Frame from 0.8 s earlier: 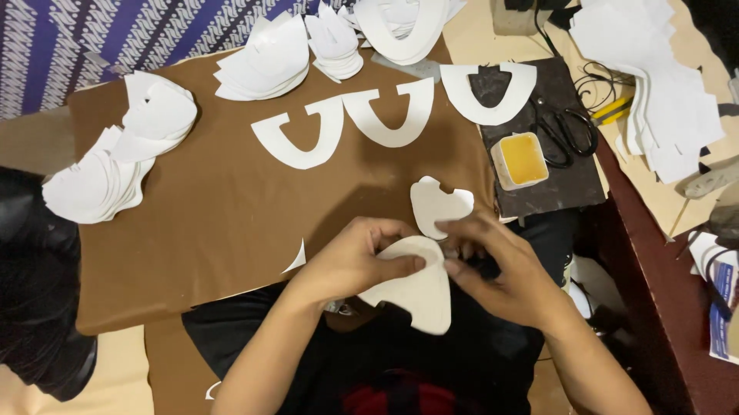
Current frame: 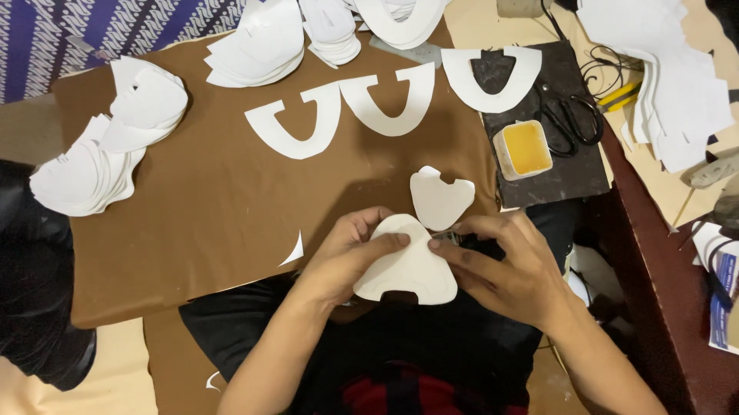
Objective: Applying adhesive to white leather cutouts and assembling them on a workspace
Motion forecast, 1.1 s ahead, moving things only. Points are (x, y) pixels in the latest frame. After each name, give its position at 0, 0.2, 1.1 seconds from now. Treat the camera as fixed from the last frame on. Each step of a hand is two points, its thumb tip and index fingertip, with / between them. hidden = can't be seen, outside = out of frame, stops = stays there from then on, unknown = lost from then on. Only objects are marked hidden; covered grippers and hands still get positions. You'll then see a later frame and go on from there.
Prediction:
white notched leather cutout: (405, 263) (403, 254) (440, 297)
left hand: (416, 237)/(412, 232) (405, 230)/(400, 227) (424, 291)/(435, 261)
right hand: (446, 254)/(436, 246) (454, 261)/(446, 255) (447, 249)/(461, 251)

